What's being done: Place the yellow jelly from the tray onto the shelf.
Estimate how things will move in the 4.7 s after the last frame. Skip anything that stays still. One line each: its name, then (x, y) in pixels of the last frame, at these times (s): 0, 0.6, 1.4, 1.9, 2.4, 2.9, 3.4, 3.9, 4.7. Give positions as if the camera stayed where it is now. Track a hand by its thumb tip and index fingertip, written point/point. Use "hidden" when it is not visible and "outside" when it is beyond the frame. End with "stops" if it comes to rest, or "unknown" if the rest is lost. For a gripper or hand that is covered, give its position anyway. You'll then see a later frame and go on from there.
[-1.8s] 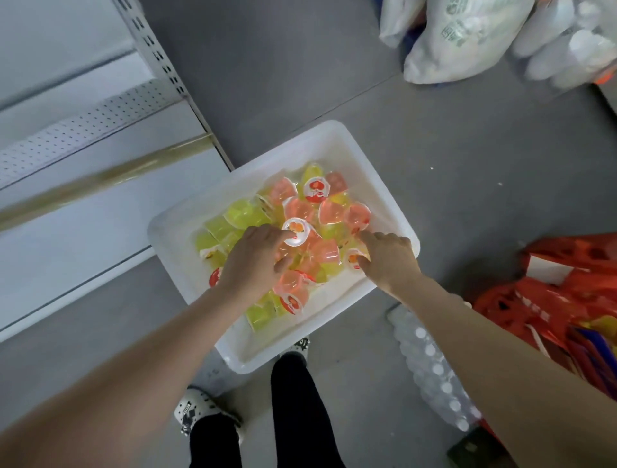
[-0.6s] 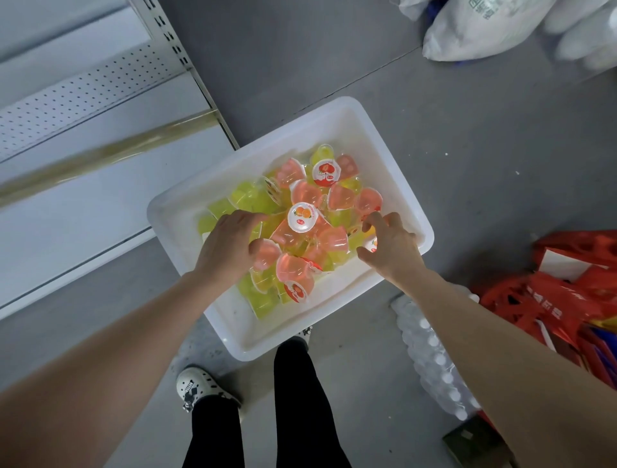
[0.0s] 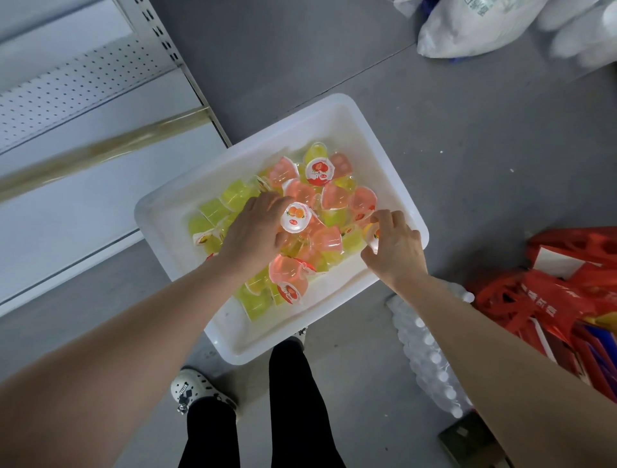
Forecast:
yellow jelly cup: (295, 218) (279, 226) (258, 236) (217, 238) outside hidden hidden hidden hidden
yellow jelly cup: (371, 238) (381, 234) (355, 233) (331, 210) outside hidden hidden hidden hidden
left hand: (281, 236)/(289, 201) (322, 261)/(324, 223) (267, 252)/(265, 225) (240, 264)/(211, 214) outside unknown
right hand: (370, 250)/(375, 224) (380, 251)/(383, 226) (350, 243)/(355, 216) (324, 236)/(333, 194) unknown

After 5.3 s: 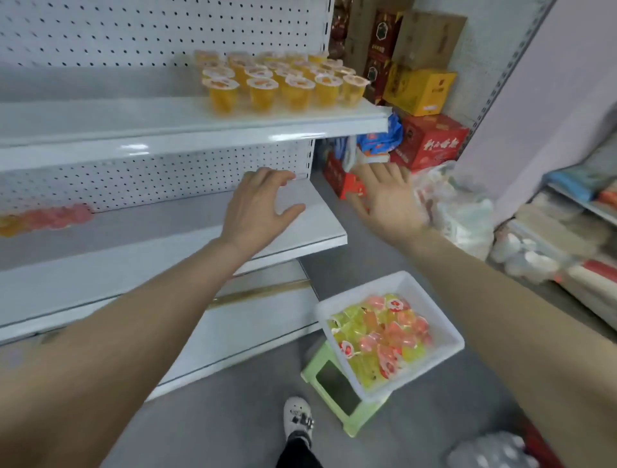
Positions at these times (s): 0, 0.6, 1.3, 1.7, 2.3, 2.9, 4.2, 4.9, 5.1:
pink jelly cup: hidden hidden (379, 303) (376, 306) (372, 298) (295, 272) (47, 15) (89, 34) (105, 36)
pink jelly cup: (400, 333) (400, 333) (400, 333) (402, 331) (412, 304) (350, 257) (144, 6) (155, 41) (155, 38)
left hand: (302, 204)/(291, 177) (368, 313)/(362, 294) (374, 318)/(368, 305) (373, 312)/(375, 297) (376, 311)/(368, 292) (308, 287)/(297, 262) (79, 31)/(52, 8) (111, 48)/(92, 33) (125, 49)/(107, 35)
right hand: (352, 191)/(356, 175) (418, 316)/(419, 299) (405, 342)/(401, 323) (409, 343)/(405, 326) (410, 312)/(412, 298) (343, 266)/(356, 251) outside (148, 35)/(158, 33) (148, 37)/(156, 31)

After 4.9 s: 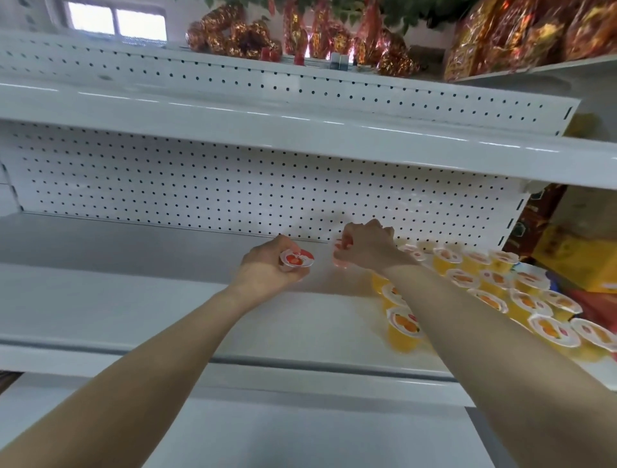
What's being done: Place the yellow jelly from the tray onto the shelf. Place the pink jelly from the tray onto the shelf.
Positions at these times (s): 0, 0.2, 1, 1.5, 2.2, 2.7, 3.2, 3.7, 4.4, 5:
pink jelly cup: (296, 262) (308, 264) (345, 270) stops
left hand: (307, 270)/(296, 254) (319, 272)/(307, 256) (355, 282)/(341, 263) (404, 370)/(399, 327) outside outside outside outside outside outside
right hand: (338, 250)/(347, 248) (338, 251)/(346, 246) (386, 246)/(384, 232) (496, 357)/(494, 324) outside outside outside outside outside outside

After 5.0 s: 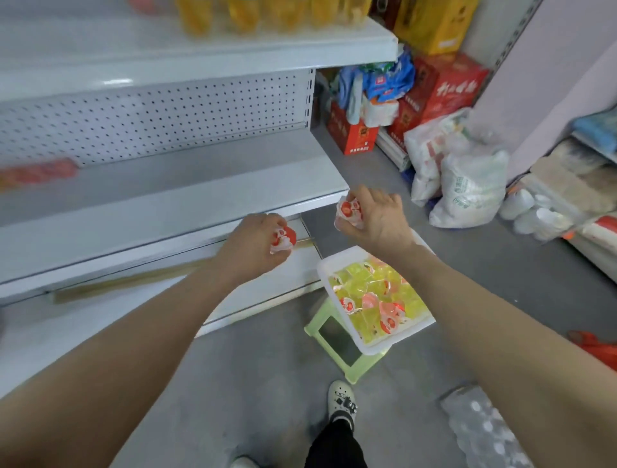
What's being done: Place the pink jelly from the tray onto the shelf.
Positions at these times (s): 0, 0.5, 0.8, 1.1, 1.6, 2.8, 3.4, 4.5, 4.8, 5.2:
pink jelly cup: (282, 239) (135, 145) (63, 42) outside (88, 7) (153, 24) stops
pink jelly cup: (350, 212) (235, 101) outside outside outside outside stops
pink jelly cup: (389, 311) (389, 311) (389, 311) (389, 311) (389, 311) (389, 311) (389, 311) (386, 309) (401, 293) (405, 286)
left hand: (289, 252)/(283, 227) (151, 161)/(129, 128) (82, 49)/(48, 15) outside (102, 7)/outside (148, 12)/outside (335, 229)/(334, 212) (372, 303)/(365, 295) (379, 302)/(369, 293) (370, 303)/(371, 291)
right hand: (342, 219)/(355, 205) (220, 116)/(242, 92) (153, 7)/outside outside outside outside (398, 215)/(400, 199) (384, 319)/(383, 302) (396, 298)/(396, 284) (402, 291)/(408, 285)

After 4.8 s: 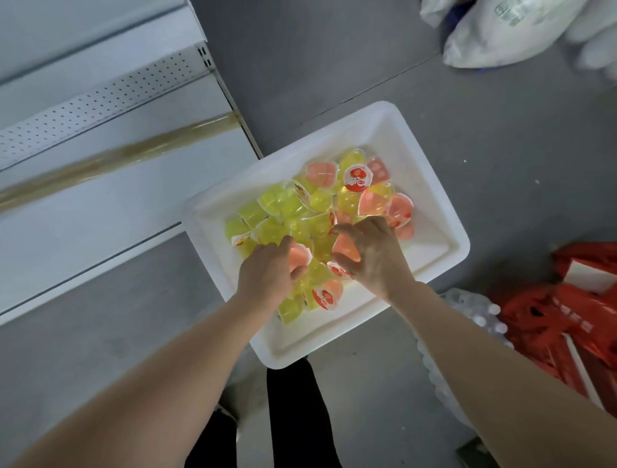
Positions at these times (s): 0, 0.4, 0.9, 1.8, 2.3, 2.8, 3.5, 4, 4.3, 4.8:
pink jelly cup: (298, 256) (287, 266) (91, 354) hidden hidden hidden hidden hidden hidden hidden
pink jelly cup: (345, 248) (351, 243) (210, 315) hidden hidden hidden hidden hidden hidden hidden
left hand: (305, 264)/(290, 246) (286, 272)/(291, 246) (117, 364)/(81, 347) unknown
right hand: (335, 257)/(338, 230) (342, 254)/(356, 241) (192, 327)/(222, 301) unknown

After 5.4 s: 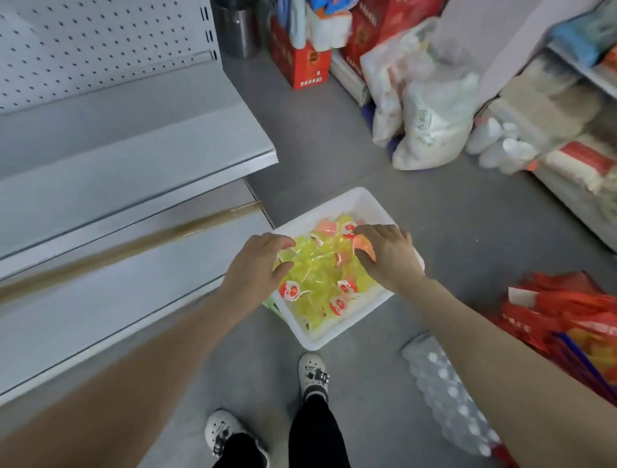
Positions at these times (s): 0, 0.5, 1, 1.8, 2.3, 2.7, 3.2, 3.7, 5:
pink jelly cup: (338, 305) (338, 305) (338, 305) (331, 290) (237, 259) outside hidden hidden hidden
pink jelly cup: (348, 286) (348, 286) (349, 281) (363, 255) (301, 217) (68, 174) hidden hidden hidden
left hand: (290, 266)/(291, 248) (316, 295)/(316, 283) (333, 303)/(332, 289) (332, 294)/(336, 283) (244, 276)/(241, 243) outside unknown
right hand: (358, 250)/(355, 234) (363, 281)/(342, 266) (357, 291)/(351, 273) (361, 264)/(359, 250) (297, 230)/(301, 208) (33, 201)/(70, 153) unknown

